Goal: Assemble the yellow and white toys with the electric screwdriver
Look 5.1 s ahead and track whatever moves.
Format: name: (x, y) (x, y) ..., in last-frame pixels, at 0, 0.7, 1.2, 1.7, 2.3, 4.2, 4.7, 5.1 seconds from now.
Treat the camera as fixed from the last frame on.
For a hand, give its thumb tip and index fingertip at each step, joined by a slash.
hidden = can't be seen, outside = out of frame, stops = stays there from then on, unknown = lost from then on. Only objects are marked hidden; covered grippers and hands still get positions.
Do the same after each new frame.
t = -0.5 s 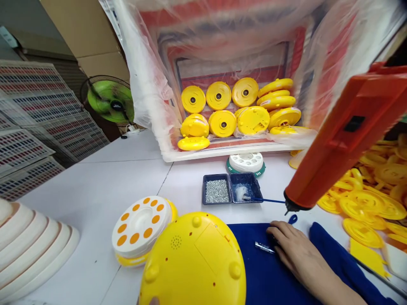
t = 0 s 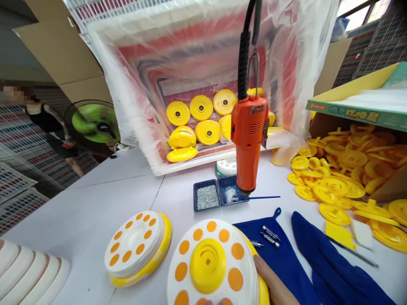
yellow and white toy with yellow hub: hidden (232, 304) (216, 297) outside (213, 277) outside (214, 264) (215, 284)

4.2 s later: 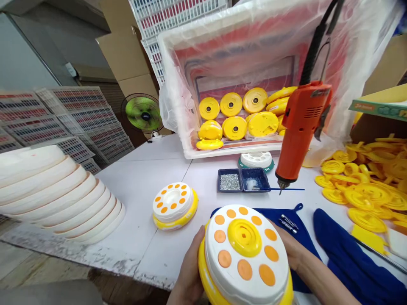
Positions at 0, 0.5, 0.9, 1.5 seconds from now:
yellow and white toy with yellow hub: (245, 257) (235, 225) (235, 238) (234, 225)
left hand: (209, 229)/(223, 227) (200, 224)/(207, 213) (202, 222)/(213, 215) (195, 224)/(203, 213)
right hand: (254, 216)/(245, 222) (254, 211)/(243, 212) (247, 211)/(239, 214) (250, 209)/(242, 212)

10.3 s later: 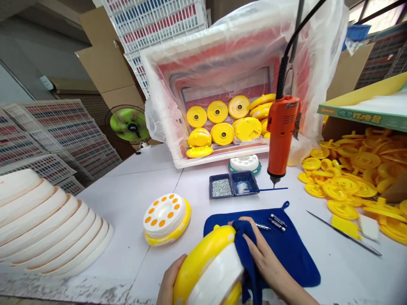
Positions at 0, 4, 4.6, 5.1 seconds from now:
blue cloth mitt: (248, 258) (230, 255) (335, 248) (346, 249)
right hand: (243, 234)/(237, 223) (242, 257)/(223, 225) (328, 241)/(320, 222) (314, 262)/(302, 243)

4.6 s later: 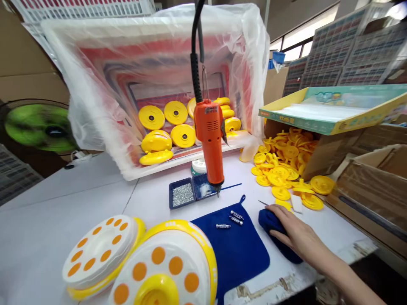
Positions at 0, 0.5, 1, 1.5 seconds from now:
yellow and white toy with yellow hub: hidden (182, 285) (188, 275) (189, 269)
right hand: (274, 229)/(267, 212) (265, 253)/(256, 237) (264, 268)/(254, 259) (228, 264)/(219, 241)

